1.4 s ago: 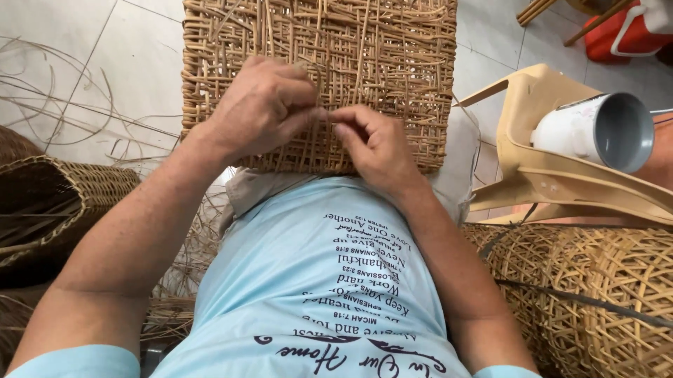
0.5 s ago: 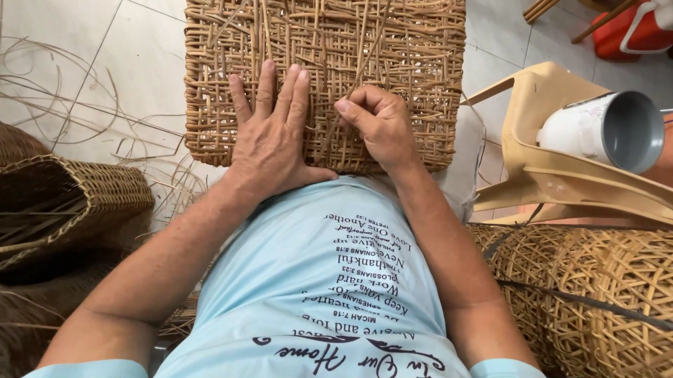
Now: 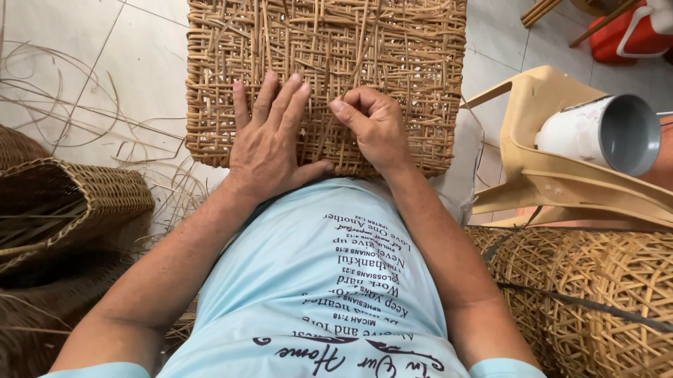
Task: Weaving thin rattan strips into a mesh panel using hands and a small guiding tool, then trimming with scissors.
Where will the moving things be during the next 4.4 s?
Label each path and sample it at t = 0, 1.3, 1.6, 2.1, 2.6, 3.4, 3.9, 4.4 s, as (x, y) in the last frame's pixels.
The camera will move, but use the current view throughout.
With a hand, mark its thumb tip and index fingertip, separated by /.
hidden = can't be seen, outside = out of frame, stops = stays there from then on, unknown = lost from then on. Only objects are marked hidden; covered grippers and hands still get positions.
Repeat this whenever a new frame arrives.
square woven rattan panel: (326, 61) (322, 59) (321, 59) (318, 58) (323, 61) (323, 67) (319, 66) (309, 83)
thin rattan strip: (347, 92) (341, 72) (350, 82) (336, 95) (343, 85) (353, 125) (387, 88) hidden
left hand: (336, 166)/(305, 87) (324, 166)/(308, 124) (327, 165)/(319, 128) (319, 162)/(323, 122) (328, 172)/(313, 125) (322, 176)/(312, 136) (322, 178)/(299, 152) (313, 189)/(295, 168)
right hand: (335, 107)/(336, 115) (338, 58)/(335, 54) (358, 54)/(352, 45) (336, 79)/(334, 73) (345, 48)/(345, 48) (368, 133)/(361, 105) (367, 109)/(354, 93) (371, 127)/(368, 96)

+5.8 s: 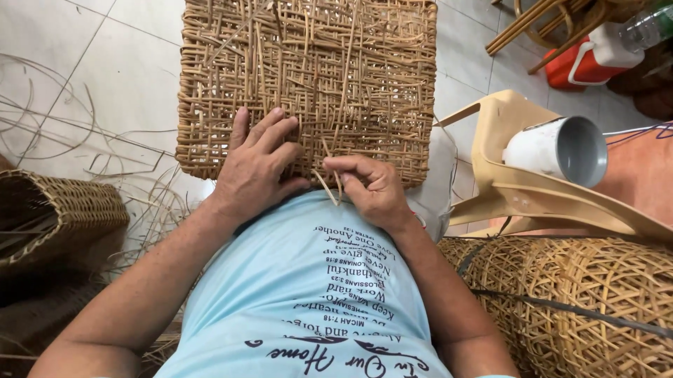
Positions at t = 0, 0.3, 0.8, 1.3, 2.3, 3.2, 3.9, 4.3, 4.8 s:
thin rattan strip: (334, 193) (333, 196) (339, 180) (339, 173) (337, 162) (332, 177) (336, 166) (339, 162) (326, 160)
right hand: (341, 177)/(325, 165) (329, 176)/(322, 170) (332, 162)/(326, 155) (330, 155)/(325, 149) (324, 145)/(317, 137) (322, 152)/(322, 150) (318, 146)/(314, 149) (317, 148)/(313, 150) (306, 148)/(310, 150)

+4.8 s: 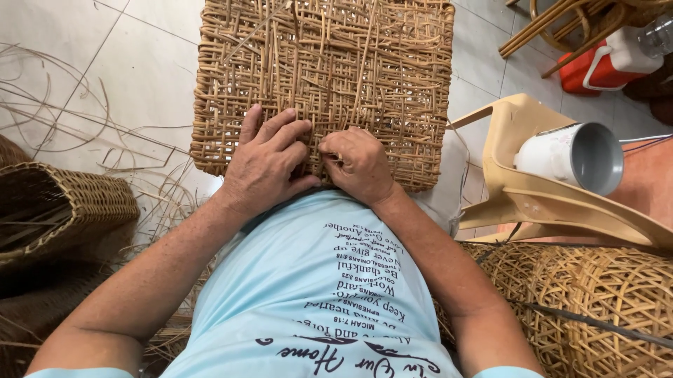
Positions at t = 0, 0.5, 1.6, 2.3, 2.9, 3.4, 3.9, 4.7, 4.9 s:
thin rattan strip: (336, 161) (334, 158) (333, 169) (323, 94) (327, 69) (351, 54) (338, 86) stops
left hand: (320, 182)/(298, 156) (318, 184)/(312, 138) (334, 126)/(323, 124) outside/(330, 22) outside (362, 19)/(360, 20) (333, 78)/(326, 67) (339, 56)/(332, 51) (336, 59)/(329, 59)
right hand: (317, 148)/(320, 150) (316, 155)/(319, 153) (326, 145)/(329, 150) (321, 165)/(327, 140) (335, 125)/(331, 106) (329, 86)/(329, 88) (349, 76)/(350, 84) (343, 66)/(344, 76) (342, 64)/(346, 75)

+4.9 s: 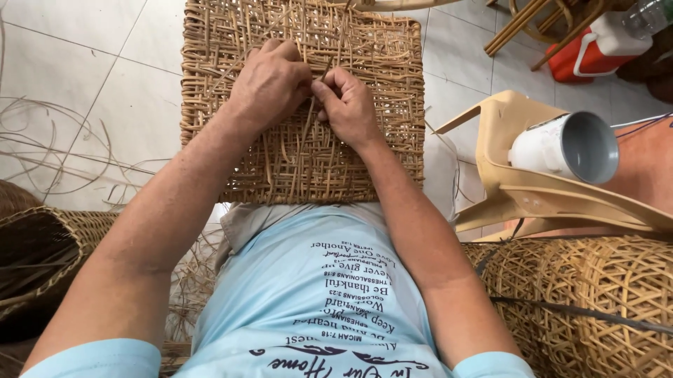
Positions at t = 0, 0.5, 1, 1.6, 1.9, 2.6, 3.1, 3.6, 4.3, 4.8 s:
thin rattan strip: (312, 108) (329, 63) (310, 93) (315, 97) (318, 106) (314, 108) (311, 116) (310, 113) (316, 105) (307, 116)
left hand: (310, 81)/(304, 82) (310, 140)/(301, 90) (311, 140)/(302, 93) (308, 141)/(304, 81) (311, 141)/(301, 93) (310, 142)/(297, 92) (307, 138)/(303, 92) (308, 141)/(300, 98) (311, 143)/(301, 91) (307, 143)/(301, 90)
right hand: (315, 86)/(320, 95) (317, 88)/(317, 74) (314, 87)/(311, 77) (318, 98)/(315, 91) (323, 106)/(318, 98) (314, 109)/(317, 104) (311, 111)/(312, 118) (300, 108)/(310, 117) (316, 107)/(312, 96) (312, 120)/(303, 114)

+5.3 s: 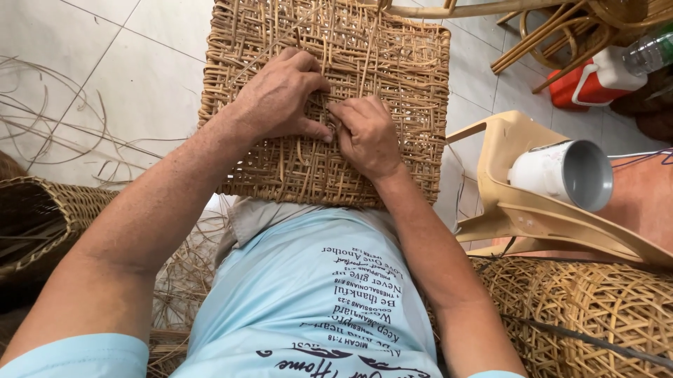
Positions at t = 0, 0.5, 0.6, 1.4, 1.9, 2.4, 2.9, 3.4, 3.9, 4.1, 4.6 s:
square woven rattan panel: (325, 100) (325, 104) (324, 104) (320, 103) (321, 101) (323, 101) (330, 104) (318, 99) (332, 101) (340, 91) (371, 88)
thin rattan strip: (330, 109) (335, 113) (331, 113) (335, 90) (331, 85) (339, 71) (328, 66) hidden hidden hidden hidden
left hand: (327, 138)/(327, 84) (328, 139)/(326, 85) (327, 140)/(326, 86) (325, 140)/(329, 81) (324, 140)/(331, 78) (324, 142)/(336, 67) (327, 139)/(333, 66) (308, 193)/(319, 137) (207, 181)/(274, 165) (209, 138)/(284, 152) outside
right hand: (335, 113)/(330, 107) (340, 116)/(335, 105) (337, 116)/(332, 108) (346, 101)/(335, 92) (334, 90)/(337, 88) (344, 65)/(346, 77) (338, 39)/(339, 52) (430, 131)/(455, 108) (449, 141)/(467, 116) (473, 141)/(471, 117) (585, 130)/(543, 114)

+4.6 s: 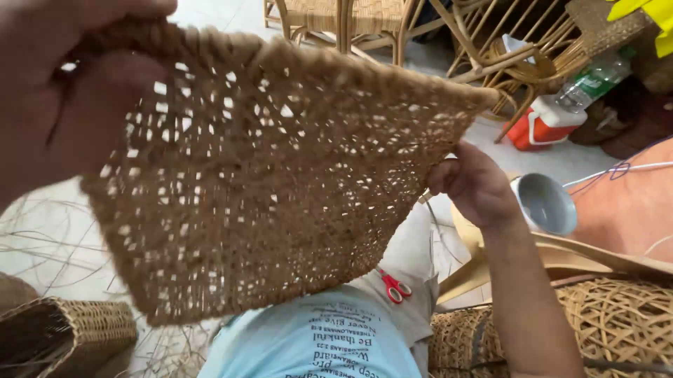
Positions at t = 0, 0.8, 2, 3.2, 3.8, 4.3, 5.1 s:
square woven rattan panel: (273, 168) (260, 192) (269, 202) (258, 203) stops
thin rattan strip: hidden hidden (364, 220) (363, 221) (361, 221) (356, 227) (372, 236)
left hand: (164, 57)/(161, 4) (192, 97)/(182, 101) (338, 137)/(323, 94) (336, 175)/(338, 146) (341, 221)/(340, 200) (340, 219)/(337, 199) (334, 222)/(341, 189)
right hand: (470, 150)/(437, 147) (366, 191)/(361, 172) (372, 228)/(364, 226) (370, 233)/(359, 225) (387, 246)/(376, 246) (376, 255)/(368, 256) (415, 275)/(404, 274)

